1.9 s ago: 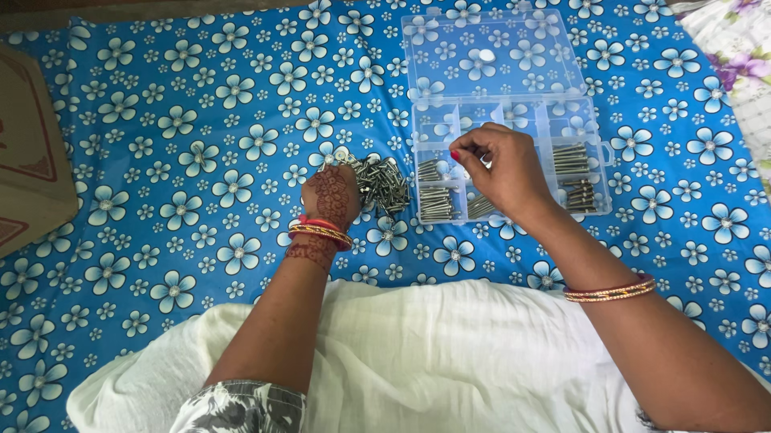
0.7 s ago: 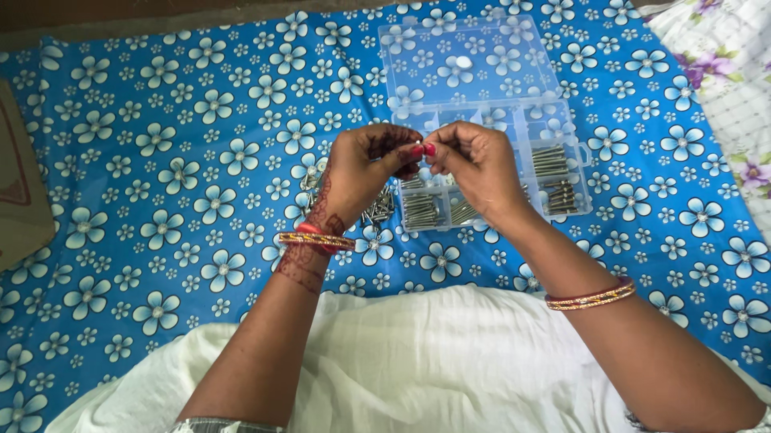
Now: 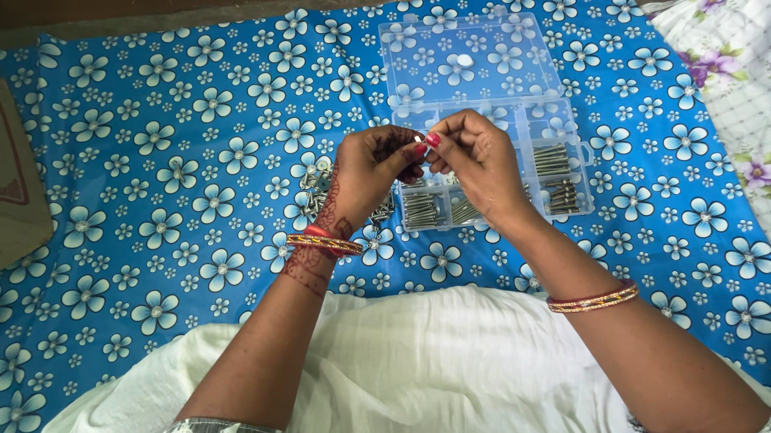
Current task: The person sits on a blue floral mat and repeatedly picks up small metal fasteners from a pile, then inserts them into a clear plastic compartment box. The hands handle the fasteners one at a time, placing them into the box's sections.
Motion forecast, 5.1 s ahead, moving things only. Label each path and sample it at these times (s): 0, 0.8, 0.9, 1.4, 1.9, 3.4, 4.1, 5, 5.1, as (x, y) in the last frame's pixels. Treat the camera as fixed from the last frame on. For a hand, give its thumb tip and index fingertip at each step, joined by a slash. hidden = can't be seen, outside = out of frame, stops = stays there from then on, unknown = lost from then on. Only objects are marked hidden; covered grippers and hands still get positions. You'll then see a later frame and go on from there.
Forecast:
small white plastic fastener: (419, 140) (417, 137) (423, 139) (421, 141) (426, 138) (458, 165) hidden hidden hidden
left hand: (420, 147)/(422, 145) (417, 143)/(420, 143) (417, 142)/(420, 145) (421, 148)/(422, 146) (402, 140)/(400, 162) (386, 174)/(381, 163) (409, 150)/(414, 140) (418, 160)/(416, 147) (417, 157)/(417, 146)
right hand: (435, 137)/(434, 139) (436, 138)/(429, 144) (435, 141)/(431, 136) (433, 138)/(430, 146) (439, 139)/(436, 140) (466, 165)/(460, 159) (428, 159)/(422, 141) (430, 148)/(426, 146) (432, 147)/(428, 147)

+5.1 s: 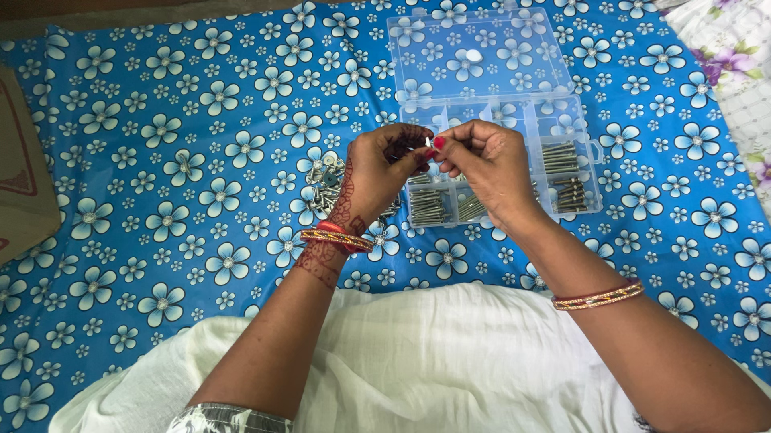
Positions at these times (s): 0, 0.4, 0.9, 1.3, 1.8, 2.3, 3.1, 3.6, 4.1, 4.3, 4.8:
small white plastic fastener: (428, 142) (431, 143) (430, 139) (426, 140) (445, 136) hidden hidden hidden hidden hidden hidden
small white plastic fastener: hidden hidden hidden hidden hidden hidden hidden hidden hidden (424, 160) (436, 143)
left hand: (427, 152)/(428, 141) (427, 147)/(430, 144) (429, 148)/(432, 143) (424, 145)/(428, 143) (414, 139)/(415, 139) (370, 173)/(374, 160) (354, 183)/(353, 176) (362, 176)/(358, 170) (398, 169)/(399, 158) (420, 171)/(421, 160) (433, 156)/(431, 139)
right hand: (443, 142)/(439, 142) (442, 142)/(439, 141) (443, 139)/(441, 148) (439, 142)/(437, 140) (451, 138)/(449, 141) (482, 149)/(486, 148) (463, 147)/(464, 146) (450, 153)/(449, 152) (426, 174)/(418, 157) (434, 162)/(428, 154) (448, 141)/(446, 145)

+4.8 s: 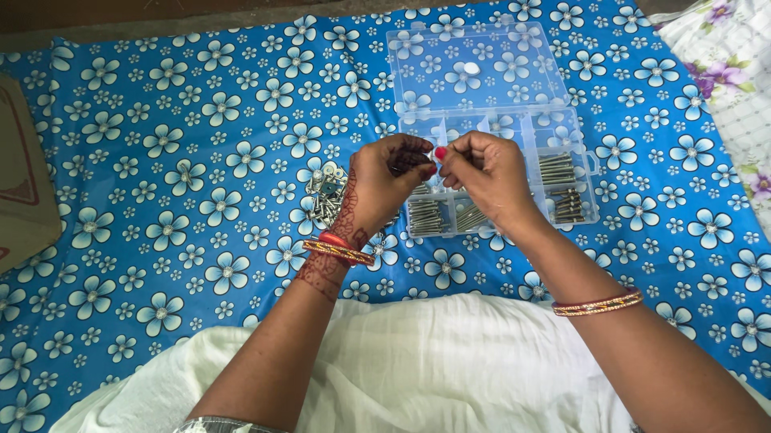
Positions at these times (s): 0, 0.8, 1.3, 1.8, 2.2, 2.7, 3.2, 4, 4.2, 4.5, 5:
small white plastic fastener: (432, 156) (429, 150) (437, 156) (429, 155) (424, 153) (453, 145) hidden hidden hidden hidden hidden
long metal screw: hidden hidden hidden hidden (450, 148) (473, 141) hidden hidden hidden (470, 167) (478, 175)
left hand: (429, 169)/(427, 152) (427, 158)/(428, 151) (435, 166)/(434, 153) (428, 165)/(429, 152) (423, 156)/(429, 153) (420, 156)/(418, 149) (331, 163)/(327, 156) (307, 188)/(310, 172) (319, 185)/(331, 172) (348, 205)/(335, 172) (326, 177)/(325, 170)
right hand: (444, 154)/(442, 159) (442, 151)/(438, 149) (447, 146)/(444, 156) (440, 152)/(437, 156) (442, 156)/(438, 150) (463, 149)/(461, 145) (490, 166)/(492, 165) (470, 161)/(468, 155) (462, 166)/(456, 159) (458, 172)/(455, 167) (464, 182)/(460, 177)

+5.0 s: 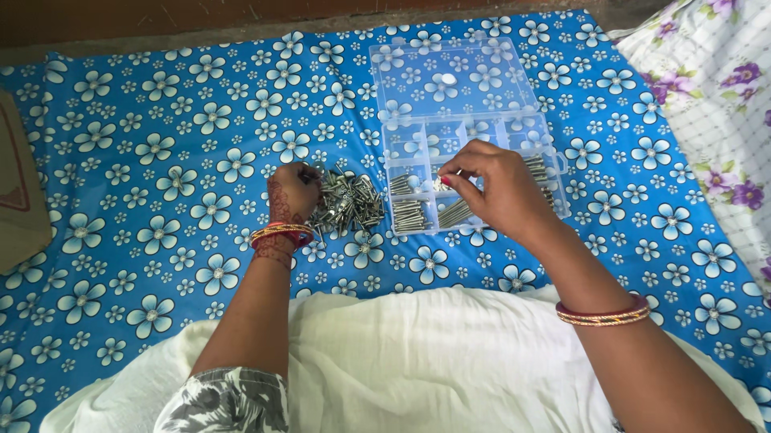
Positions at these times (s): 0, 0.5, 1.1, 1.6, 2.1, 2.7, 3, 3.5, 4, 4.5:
left hand: (319, 181)/(317, 175) (340, 203)/(325, 175) (328, 200)/(309, 186) (339, 186)/(336, 179) (347, 196)/(348, 189) (319, 206)/(308, 194) (309, 194)/(307, 189) (343, 200)/(337, 178) (317, 183)/(306, 169) (312, 176)/(321, 169)
right hand: (445, 179)/(441, 174) (444, 183)/(438, 175) (438, 179)/(432, 172) (436, 183)/(430, 175) (437, 185)/(433, 178) (438, 185)/(434, 177) (437, 186)/(434, 178) (436, 190)/(432, 183) stops

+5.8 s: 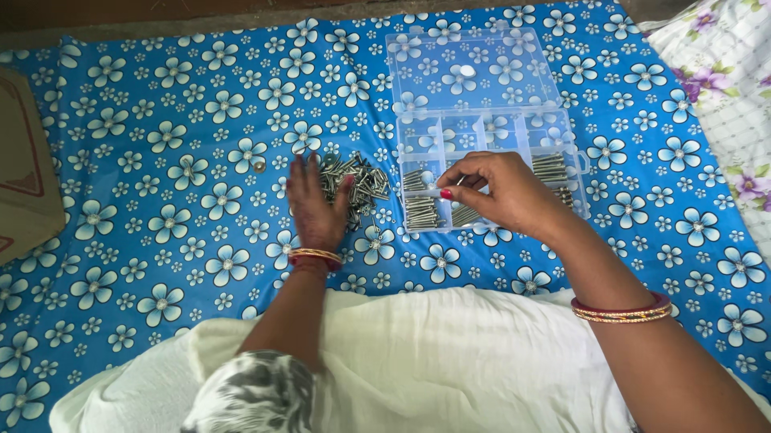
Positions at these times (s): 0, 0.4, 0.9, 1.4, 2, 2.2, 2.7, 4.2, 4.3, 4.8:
long metal screw: (459, 180) (461, 181) (458, 179) (458, 178) (453, 183) (455, 184) (459, 190) (446, 165) (422, 158) (428, 153)
left hand: (349, 180)/(311, 157) (387, 206)/(359, 157) (347, 175)/(299, 141) (369, 192)/(330, 142) (334, 176)/(331, 167) (318, 177)/(305, 179) (315, 194)/(317, 191) (405, 160)/(411, 130) (415, 162)/(422, 126) (425, 161)/(428, 143)
right hand: (443, 196)/(439, 186) (443, 196)/(440, 186) (446, 196)/(441, 184) (446, 193)/(439, 182) (441, 198)/(435, 187) (440, 199)/(436, 189) (448, 206)/(443, 191) (435, 175)/(426, 156) (431, 172)/(424, 157) (440, 155)/(436, 155)

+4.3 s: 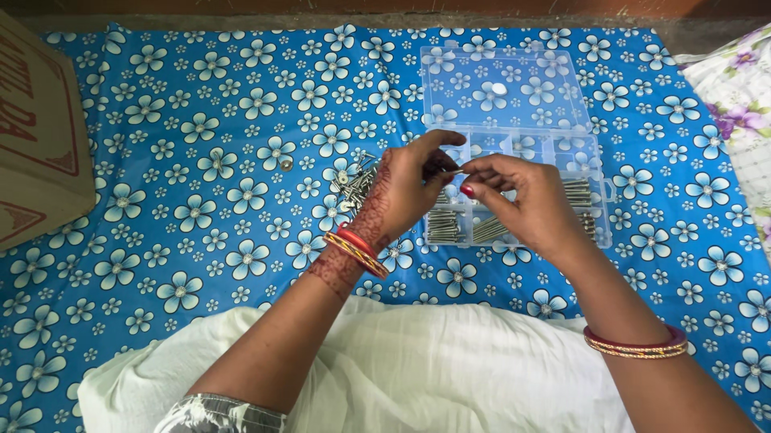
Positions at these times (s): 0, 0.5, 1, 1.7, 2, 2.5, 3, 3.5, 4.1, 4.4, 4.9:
small white plastic fastener: (448, 173) (455, 170) (463, 166) (465, 163) (463, 167) (467, 166) (466, 169) (473, 165) (472, 162) (471, 158) (495, 152)
left hand: (452, 175)/(463, 140) (463, 176)/(468, 157) (457, 170)/(470, 157) (462, 170)/(471, 159) (458, 171)/(466, 159) (459, 172)/(471, 159) (466, 173)/(469, 169) (466, 166)/(468, 176) (467, 167)/(465, 161) (463, 160)/(462, 167) (458, 154)/(457, 169)
right hand: (468, 187)/(462, 171) (479, 171)/(473, 170) (485, 164)/(477, 164) (486, 159)/(480, 167) (481, 167)/(475, 166) (486, 164)/(480, 163) (483, 163)/(479, 163) (482, 168)/(475, 164) (482, 164)/(474, 164) (483, 160)/(476, 158) (503, 158)/(503, 148)

